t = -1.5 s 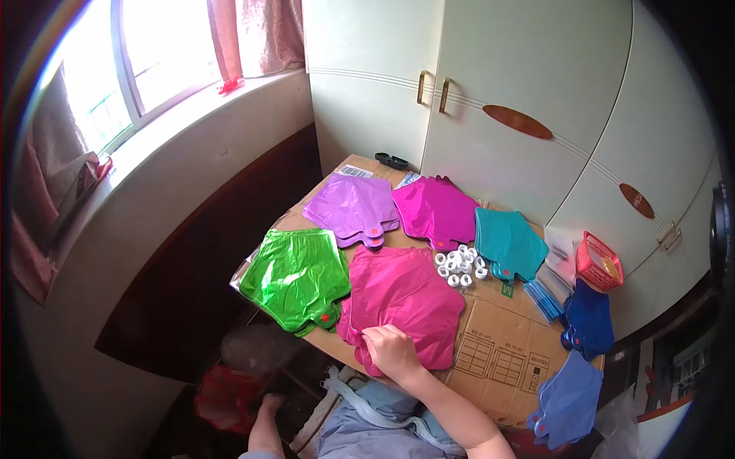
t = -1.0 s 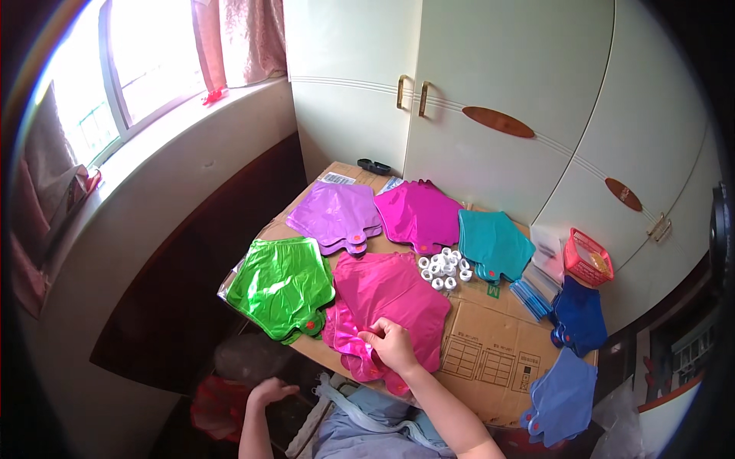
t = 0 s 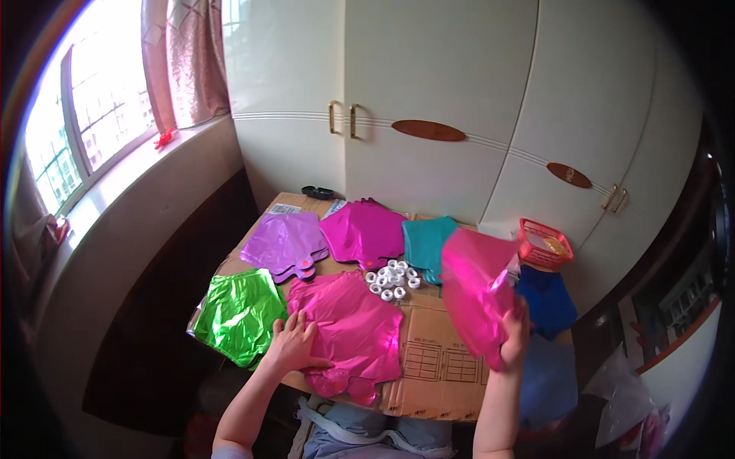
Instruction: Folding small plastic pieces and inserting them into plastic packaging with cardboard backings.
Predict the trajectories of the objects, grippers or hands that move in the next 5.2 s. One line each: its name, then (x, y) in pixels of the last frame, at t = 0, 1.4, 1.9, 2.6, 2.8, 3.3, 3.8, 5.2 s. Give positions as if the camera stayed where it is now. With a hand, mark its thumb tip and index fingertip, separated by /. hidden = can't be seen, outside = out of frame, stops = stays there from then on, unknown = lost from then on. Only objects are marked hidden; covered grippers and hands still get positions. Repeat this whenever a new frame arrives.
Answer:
pink foil balloon: (479, 293) (444, 351) stops
light blue foil balloon: (547, 381) (551, 376) (569, 379) (566, 298) (550, 301) (547, 292) hidden (443, 240)
dark blue foil balloon: (547, 301) (547, 301) (547, 301) (547, 301) (547, 301) (532, 307) (568, 294) (422, 246)
teal foil balloon: (426, 242) (426, 242) (426, 242) (426, 242) (426, 242) (426, 242) (426, 242) (420, 268)
left hand: (330, 365)/(312, 322) (506, 388)/(521, 376) (503, 390)/(514, 383) (498, 392)/(509, 383) (499, 375)/(509, 366) (517, 314)/(529, 296) (519, 317)/(521, 313) (406, 270)/(407, 253)
right hand: (513, 309)/(501, 287) (517, 387)/(519, 391) (602, 390)/(601, 390) (532, 308)/(532, 309) (515, 315)/(522, 313) (522, 304)/(526, 307) (583, 306)/(583, 308) (421, 261)/(427, 261)

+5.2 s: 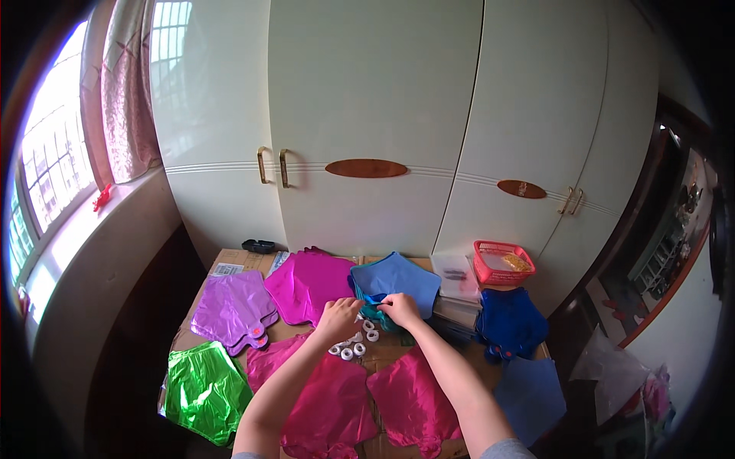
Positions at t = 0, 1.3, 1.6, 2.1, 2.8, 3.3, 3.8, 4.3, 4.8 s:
light blue foil balloon: (396, 282) (474, 180) (353, 233) (316, 284) (328, 258) (282, 278) (236, 298) stops
dark blue foil balloon: (374, 299) hidden (320, 219) (269, 294) hidden hidden hidden hidden hidden
teal foil balloon: (377, 314) (445, 232) hidden hidden hidden (320, 170) (277, 291) stops
magenta foil balloon: (308, 285) (308, 285) (308, 285) (308, 285) (308, 284) (314, 209) hidden hidden hidden
lilac foil balloon: (233, 308) (233, 308) (233, 308) (233, 308) (233, 308) (233, 308) (233, 308) (236, 333) (237, 326)
left hand: (362, 321)/(361, 302) (369, 317)/(370, 310) (305, 312)/(303, 304) (289, 327)/(285, 324) (314, 329)/(306, 312) (307, 328)/(300, 316) (222, 342)/(216, 332) (226, 347)/(223, 336) (228, 341)/(228, 333)
right hand: (377, 307)/(383, 304) (446, 193)/(447, 189) (322, 272)/(322, 272) (304, 317)/(305, 315) (329, 272)/(331, 273) (322, 202)/(318, 198) (244, 337)/(246, 334) (242, 331)/(242, 326) (239, 326)/(243, 323)

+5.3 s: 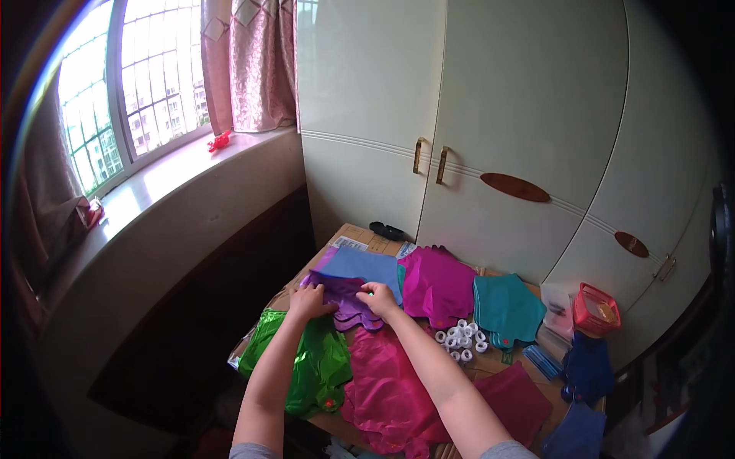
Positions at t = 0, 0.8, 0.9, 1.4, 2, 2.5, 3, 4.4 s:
light blue foil balloon: (361, 269) (328, 302) (315, 338) (296, 356) (302, 348) (301, 347) hidden (520, 420)
teal foil balloon: (401, 278) (372, 335) (368, 344) (349, 349) (356, 343) (356, 344) hidden hidden
lilac foil balloon: (341, 290) (302, 279) hidden hidden hidden hidden hidden hidden
green foil balloon: (308, 365) (308, 365) (308, 365) (308, 365) (290, 421) (289, 413) (307, 335) (516, 413)
left hand: (337, 310)/(323, 289) (305, 300)/(303, 293) (289, 313)/(288, 305) (264, 321)/(257, 304) (288, 400)/(290, 393) (276, 386)/(264, 383) (286, 390)/(245, 360) (479, 428)/(486, 422)
right hand: (356, 292)/(360, 288) (316, 343)/(321, 346) (302, 383)/(306, 384) (299, 403)/(300, 400) (302, 391)/(306, 384) (301, 386)/(305, 383) (341, 327)/(341, 324) outside/(507, 445)

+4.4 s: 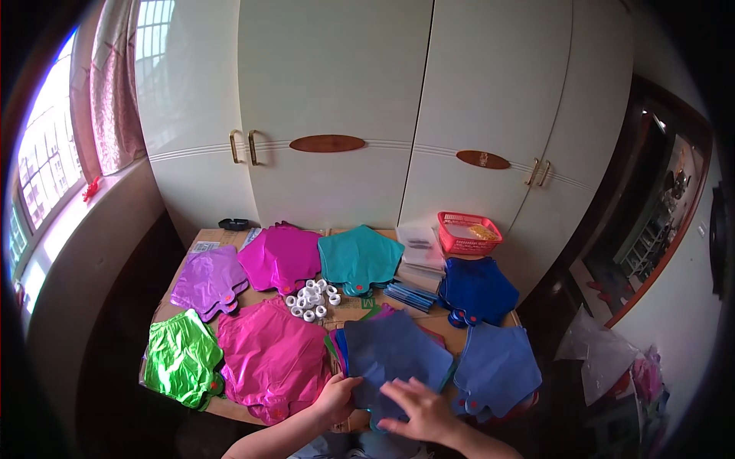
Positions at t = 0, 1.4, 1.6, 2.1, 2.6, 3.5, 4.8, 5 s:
light blue foil balloon: (396, 358) (398, 393) (393, 388) (395, 393) (397, 397) (354, 388) (376, 392) (376, 390)
teal foil balloon: hidden (417, 449) (426, 441) (445, 420) (442, 421) (416, 401) hidden hidden
green foil balloon: (332, 344) (360, 340) (360, 339) (365, 342) (353, 343) hidden hidden hidden
left hand: (362, 378)/(368, 370) (387, 438)/(394, 440) (393, 433)/(404, 436) (392, 444)/(394, 449) (372, 448)/(371, 444) (360, 437)/(368, 438) (370, 427)/(386, 435) (365, 424)/(386, 430)
right hand: (382, 415)/(386, 387) (419, 359)/(420, 338) (411, 353)/(412, 332) (410, 335)/(412, 321) (401, 330)/(394, 319) (353, 333)/(363, 314) (373, 327)/(384, 334) (371, 329)/(380, 335)

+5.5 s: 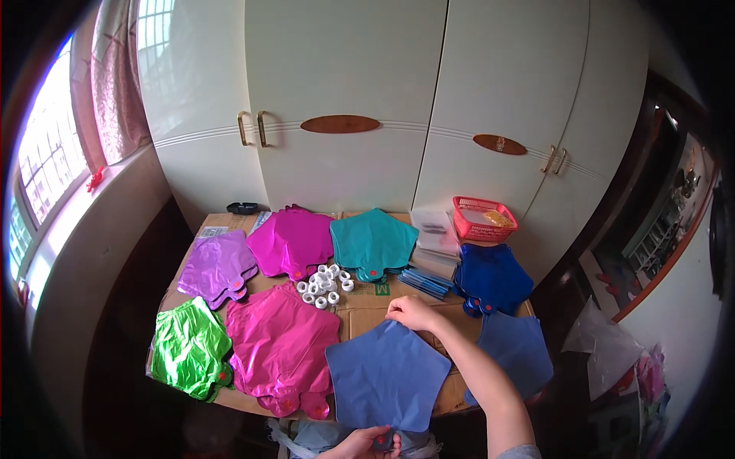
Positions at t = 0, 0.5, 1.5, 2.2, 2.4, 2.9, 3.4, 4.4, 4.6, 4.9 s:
light blue foil balloon: (387, 376) (388, 354) (389, 338) (394, 343) (395, 343) (402, 344) stops
left hand: (383, 426)/(384, 436) (395, 398)/(396, 407) (397, 386)/(402, 393) (357, 342)/(348, 327) (359, 341)/(344, 322) (368, 353)/(359, 340) (362, 371)/(352, 343) (379, 347)/(373, 339) stops
right hand: (386, 316)/(390, 315) (382, 295)/(390, 294) (382, 338)/(382, 320) (375, 346)/(372, 317) (374, 349)/(371, 320) (375, 356)/(374, 321) (372, 355)/(369, 320) (378, 352)/(373, 324) (381, 346)/(375, 320) (389, 334)/(385, 321)

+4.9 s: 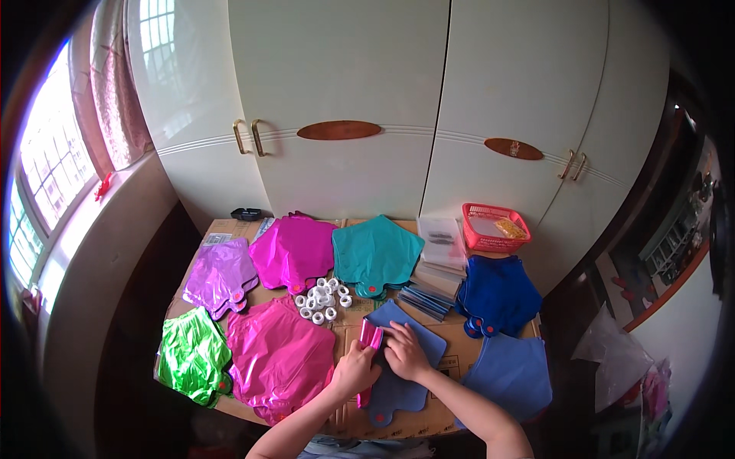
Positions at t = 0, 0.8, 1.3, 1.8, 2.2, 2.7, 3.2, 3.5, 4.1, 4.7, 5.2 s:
pink foil balloon: (371, 337) (367, 336) (364, 335) (365, 336) (370, 355) (370, 361) stops
left hand: (376, 366)/(371, 354) (349, 352)/(336, 346) (367, 359)/(360, 352) (370, 360)/(365, 351) (371, 361)/(368, 351) (365, 363)/(369, 345) (365, 378)/(372, 332) unknown
right hand: (384, 350)/(381, 337) (371, 361)/(364, 336) (369, 364)/(368, 339) (373, 362)/(373, 338) (379, 347)/(385, 339) (380, 347)/(387, 343) (381, 345)/(388, 343) (382, 346)/(389, 341) (372, 391)/(376, 360) (374, 402)/(366, 395) (376, 411)/(364, 401)

